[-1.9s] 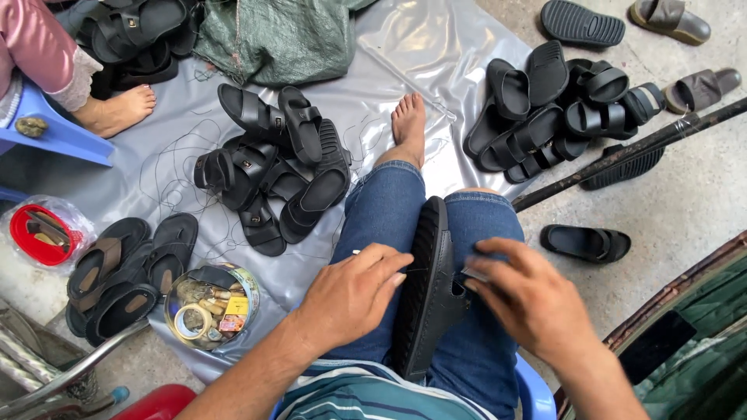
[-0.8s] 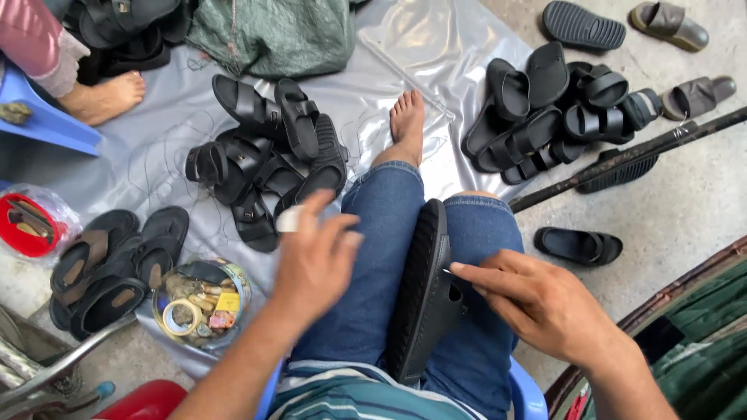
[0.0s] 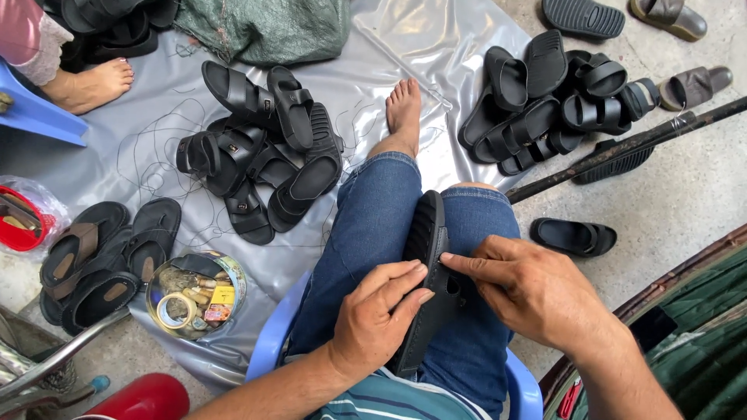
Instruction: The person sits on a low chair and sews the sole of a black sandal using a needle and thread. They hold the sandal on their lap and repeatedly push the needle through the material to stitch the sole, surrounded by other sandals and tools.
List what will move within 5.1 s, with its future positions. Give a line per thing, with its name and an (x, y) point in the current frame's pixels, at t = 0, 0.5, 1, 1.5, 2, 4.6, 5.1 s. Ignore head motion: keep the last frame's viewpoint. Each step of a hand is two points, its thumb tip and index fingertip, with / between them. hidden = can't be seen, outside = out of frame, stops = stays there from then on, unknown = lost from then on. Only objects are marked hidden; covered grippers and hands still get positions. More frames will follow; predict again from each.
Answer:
black sandal: (423, 285) (423, 280) (416, 280) (422, 285) (420, 285) (433, 259) (434, 269)
stitching awl needle: (451, 261) (463, 275) (458, 271) (468, 268) (472, 264) hidden (488, 238)
left hand: (426, 297)/(424, 271) (431, 301)/(434, 278) (408, 304)/(421, 302) (411, 279)/(448, 262) (434, 274)/(437, 273) (215, 219)/(218, 177) (443, 275)/(435, 212)
right hand: (487, 287)/(445, 262) (467, 280)/(453, 266) (473, 291)/(456, 274) (510, 302)/(469, 265) (465, 285)/(458, 268) (479, 229)/(482, 225) (460, 239)/(463, 235)

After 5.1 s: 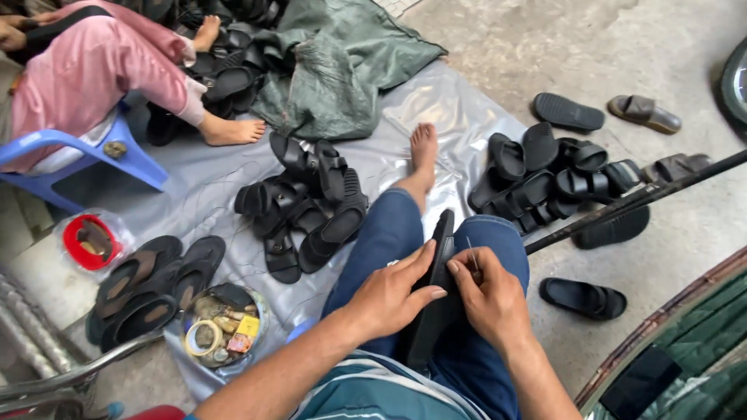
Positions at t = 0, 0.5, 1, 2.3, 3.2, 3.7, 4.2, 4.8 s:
black sandal: (432, 292) (443, 267) (431, 241) (417, 255) (424, 254) stops
stitching awl needle: (476, 268) (479, 280) (485, 253) (439, 259) (451, 253) (445, 257) (477, 255) (437, 272)
black sewing thread: hidden hidden hidden hidden hidden hidden (455, 249) (424, 266)
left hand: (439, 296)/(434, 246) (435, 293)/(434, 252) (430, 257)/(428, 236) (417, 268)/(412, 251) (397, 264)/(402, 264) (408, 252)/(414, 236) (439, 261)/(442, 236) (412, 278)/(417, 271)
right hand: (453, 268)/(456, 267) (460, 278)/(461, 278) (481, 272)/(473, 243) (462, 275)/(435, 252) (453, 262)/(449, 252) (447, 266)/(441, 255) (499, 278)/(466, 253) (436, 285)/(441, 288)

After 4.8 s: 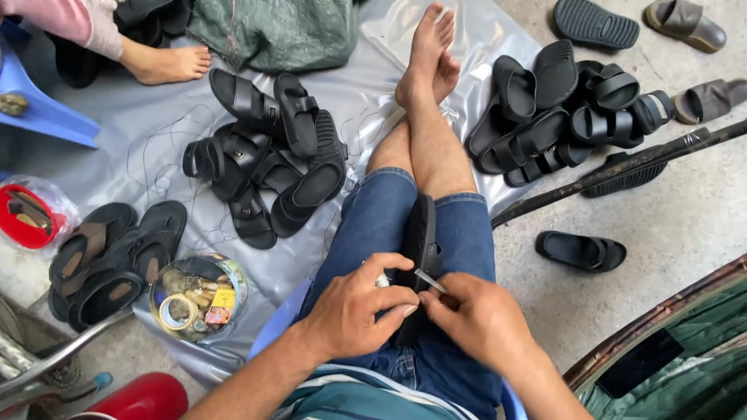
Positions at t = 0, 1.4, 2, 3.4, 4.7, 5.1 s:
stitching awl needle: (434, 285) (460, 266) (440, 265) (447, 275) (451, 272) (444, 273)
black sewing thread: (418, 286) (417, 259) hidden hidden hidden hidden
left hand: (403, 311)/(409, 304) (365, 263)/(381, 251) (411, 289)/(407, 267) (383, 302)/(388, 304) (395, 283)/(425, 255) (401, 288)/(398, 259)
right hand: (434, 304)/(439, 305) (453, 287)/(444, 261) (472, 290)/(433, 264) (458, 291)/(441, 275) (479, 303)/(445, 267) (473, 298)/(440, 272)

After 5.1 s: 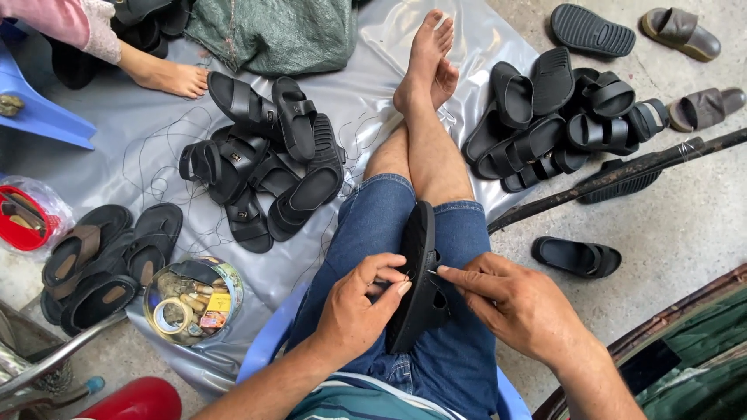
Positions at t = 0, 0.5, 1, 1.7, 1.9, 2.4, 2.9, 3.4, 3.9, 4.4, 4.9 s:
stitching awl needle: (446, 275) (446, 272) (446, 273) (451, 275) (485, 281) (461, 273) (452, 278) (464, 277) (458, 271) (459, 259) (447, 266)
black sewing thread: hidden hidden hidden hidden (448, 275) (438, 271) (431, 284) (437, 270) (433, 264) (364, 251) hidden
left hand: (403, 290)/(400, 261) (415, 295)/(407, 277) (417, 296)/(403, 273) (401, 282)/(431, 263) (412, 294)/(426, 256) (422, 276)/(429, 269) (408, 304)/(418, 297) (396, 289)/(404, 265) (420, 316)/(419, 262) (322, 231)/(330, 238) (420, 292)/(414, 268)
right hand: (474, 301)/(442, 275) (473, 300)/(444, 272) (451, 284)/(441, 273) (492, 310)/(455, 272) (518, 311)/(474, 271) (453, 299)/(453, 255) (450, 298)/(449, 294) (456, 283)/(460, 274) (446, 272)/(446, 266) (464, 286)/(454, 258) (482, 292)/(441, 265)

